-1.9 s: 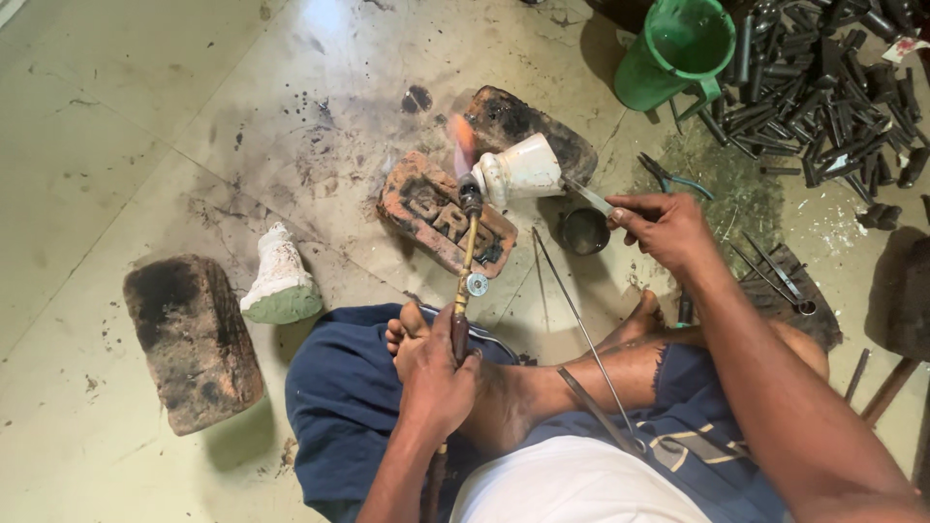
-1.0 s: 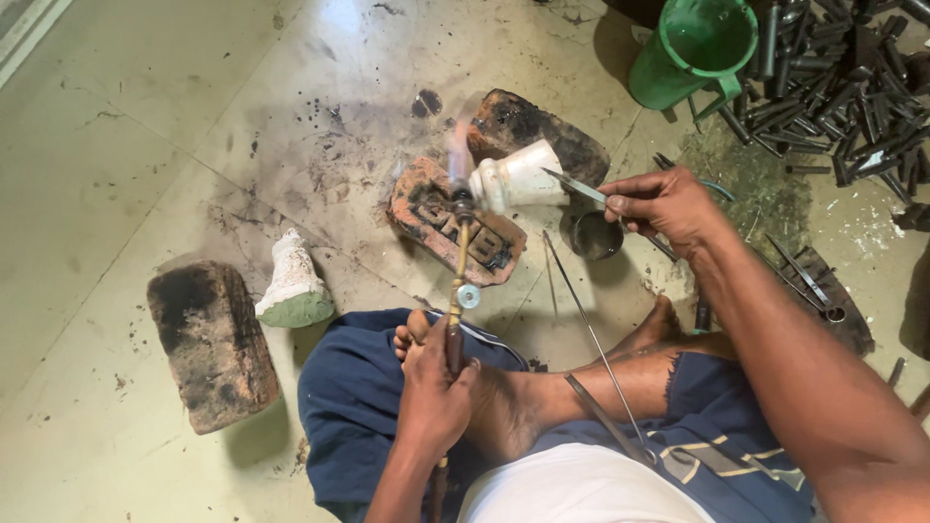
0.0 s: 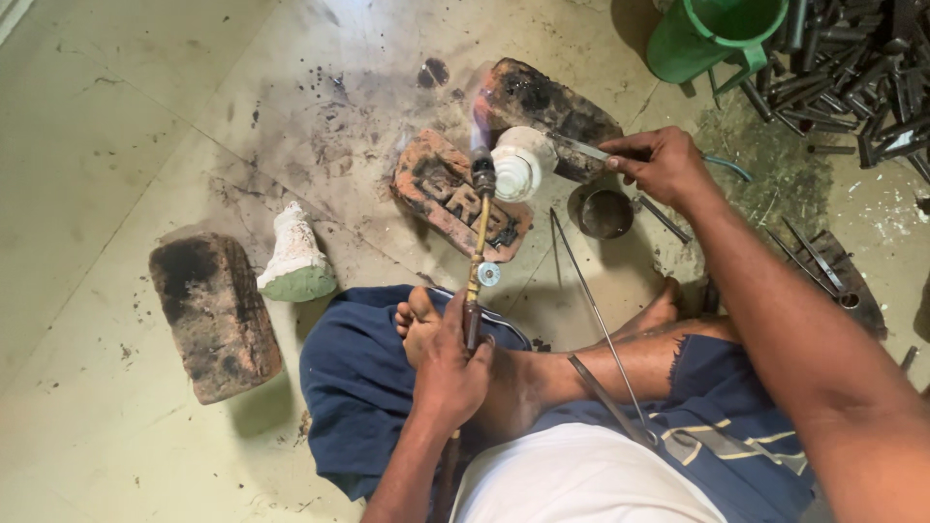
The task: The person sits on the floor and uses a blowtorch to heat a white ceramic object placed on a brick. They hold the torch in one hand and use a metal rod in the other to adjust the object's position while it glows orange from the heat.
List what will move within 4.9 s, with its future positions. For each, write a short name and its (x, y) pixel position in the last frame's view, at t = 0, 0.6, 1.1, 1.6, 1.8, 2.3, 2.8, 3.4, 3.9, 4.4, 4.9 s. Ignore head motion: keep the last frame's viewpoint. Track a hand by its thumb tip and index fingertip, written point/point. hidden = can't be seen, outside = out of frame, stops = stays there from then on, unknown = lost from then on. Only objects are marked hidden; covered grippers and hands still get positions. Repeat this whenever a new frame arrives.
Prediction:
brass blowtorch: (475, 264) (470, 263) (468, 263) (466, 264) (467, 263) (467, 259) (467, 260) (456, 260) (440, 274) (440, 285) (439, 284)
metal tweezers: (584, 148) (582, 185) (575, 196) (546, 284) (547, 291) (533, 294) (486, 298) (573, 256) (626, 233) stops
red brick stamped GRB: (461, 198) (461, 198) (461, 198) (461, 198) (461, 198) (461, 198) (443, 189) stops
left hand: (488, 343)/(462, 289) (483, 345)/(456, 293) (481, 347)/(451, 296) (481, 345)/(451, 294) (479, 343)/(450, 292) (481, 341)/(452, 291) (479, 338)/(452, 289) (475, 338)/(447, 291) (464, 349)/(435, 308) (464, 358)/(438, 316) (461, 359)/(437, 318)
right hand: (599, 161)/(593, 139) (605, 206)/(605, 186) (595, 220)/(597, 195) (567, 303)/(556, 279) (566, 308)/(554, 291) (541, 315)/(532, 288) (496, 318)/(483, 298) (589, 280)/(582, 254) (645, 262)/(642, 239) (663, 260)/(658, 244) (649, 250)/(638, 235)

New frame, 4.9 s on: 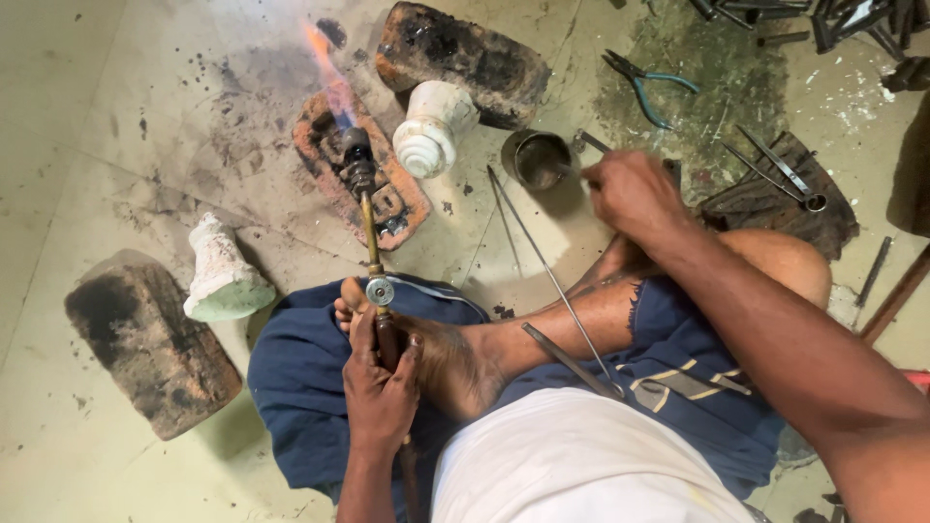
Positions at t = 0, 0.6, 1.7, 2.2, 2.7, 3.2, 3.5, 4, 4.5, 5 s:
metal tweezers: (577, 171) (576, 172) (487, 148) (478, 150) (472, 150) (470, 151) (469, 156) (471, 172) stops
right hand: (597, 188)/(585, 175) (590, 184)/(588, 171) (529, 176)/(518, 155) (524, 181)/(510, 156) (515, 181)/(505, 164) (515, 184)/(503, 165) (515, 195)/(501, 170) (504, 216)/(490, 187) stops

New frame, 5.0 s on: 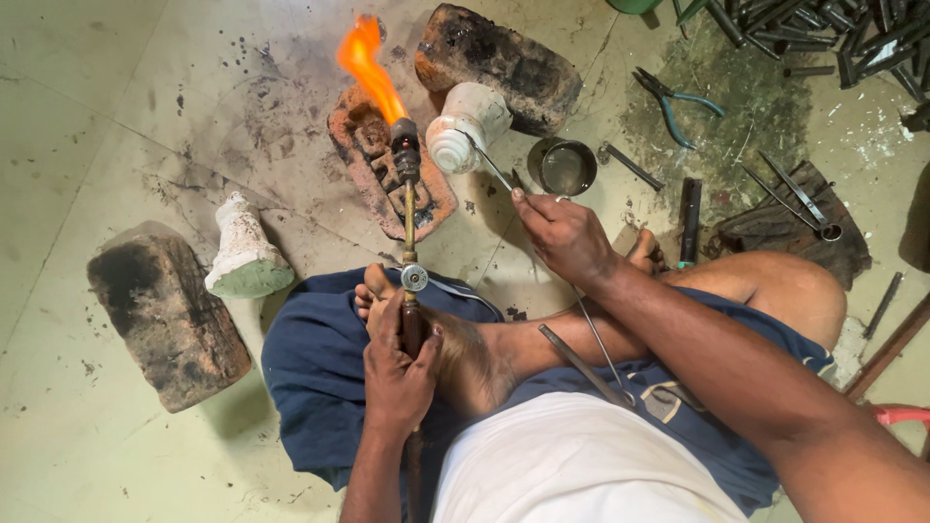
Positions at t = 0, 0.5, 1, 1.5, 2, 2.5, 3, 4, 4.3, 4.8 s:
metal tweezers: (498, 173) (498, 173) (512, 168) (616, 158) (589, 177) (615, 175) (597, 174) (511, 148) stops
right hand: (529, 219)/(513, 193) (526, 219)/(511, 189) (533, 212)/(526, 181) (629, 199)/(632, 180) (604, 194)/(604, 180) (634, 189)/(636, 178) (618, 186)/(619, 170) (551, 171)/(547, 154) stops

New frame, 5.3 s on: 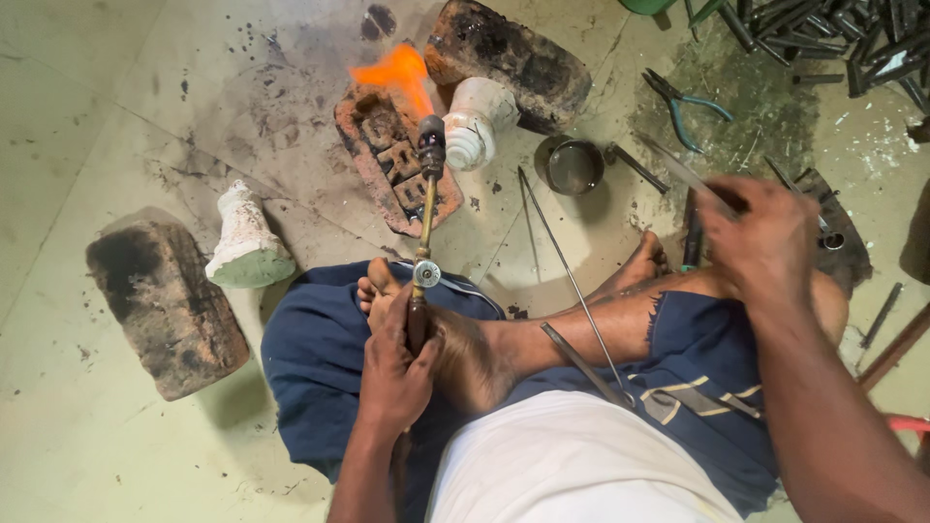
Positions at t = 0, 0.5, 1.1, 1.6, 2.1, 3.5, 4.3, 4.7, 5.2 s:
brass blowtorch: (423, 256) (483, 311) (490, 318) (491, 313) (474, 312) (472, 301) (463, 288) (471, 295) (477, 288)
metal tweezers: (683, 173) (793, 262) stops
left hand: (436, 337)/(413, 281) (493, 414)/(449, 335) (501, 408)/(456, 336) (486, 421)/(452, 332) (479, 416)/(443, 340) (472, 417)/(452, 347) (477, 395)/(450, 331) (485, 402)/(459, 348) (486, 397)/(447, 312)
right hand: (698, 195)/(714, 174) (561, 342)/(542, 276) (477, 321)/(470, 263) (475, 325)/(461, 275) (465, 360)/(475, 282) (638, 306)/(638, 277) (372, 333)/(375, 338) (430, 417)/(403, 396) (413, 392)/(393, 393)

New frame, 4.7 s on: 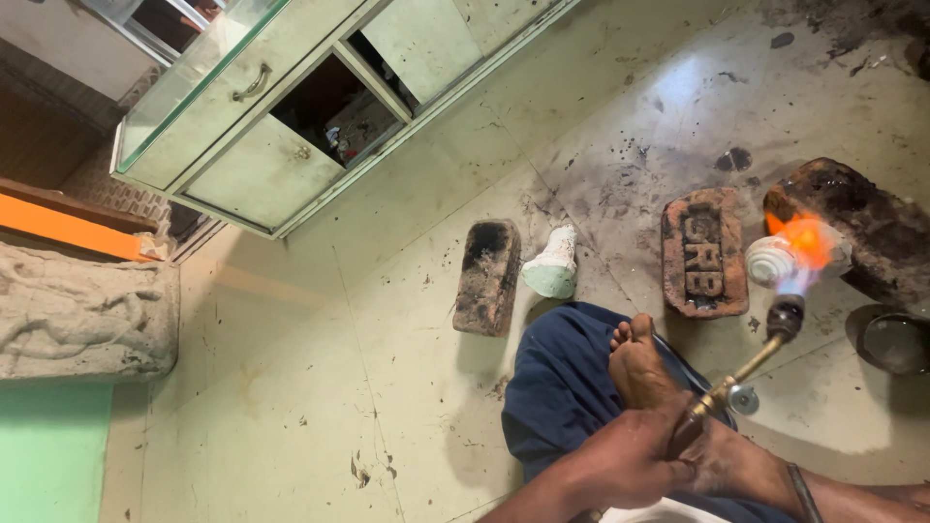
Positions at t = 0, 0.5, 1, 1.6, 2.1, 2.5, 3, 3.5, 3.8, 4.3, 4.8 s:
brass blowtorch: (728, 385) (735, 385) (734, 387) (726, 384) (731, 384) (722, 388) (704, 381) (698, 386) stops
long thin metal rod: hidden hidden (892, 263) (906, 272) (916, 277) outside outside outside outside outside outside
left hand: (695, 476)/(691, 422) (697, 474)/(693, 391) (698, 479)/(690, 393) (687, 476)/(683, 393) (693, 475)/(693, 394) (675, 482)/(686, 399) (668, 471)/(677, 397) stops
right hand: (628, 466)/(615, 433) (631, 429)/(615, 419) (629, 476)/(613, 444) (627, 464)/(606, 436) (655, 454)/(633, 437) outside outside outside outside outside outside

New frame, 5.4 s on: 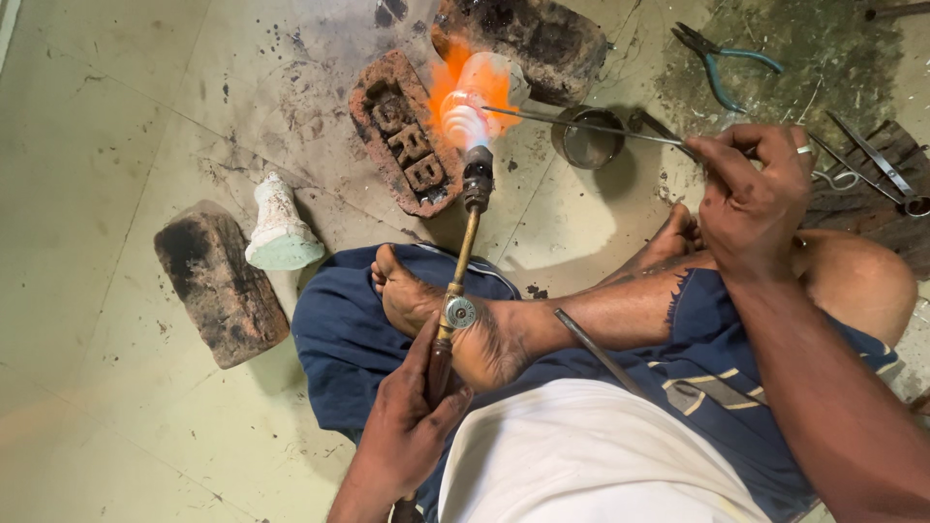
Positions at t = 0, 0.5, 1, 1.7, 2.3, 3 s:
brass blowtorch: (455, 291) (435, 300) (439, 296) (441, 293) stops
long thin metal rod: (632, 135) (611, 162) stops
right hand: (713, 161)/(690, 149) (673, 199)/(635, 166) (656, 189)/(618, 150) stops

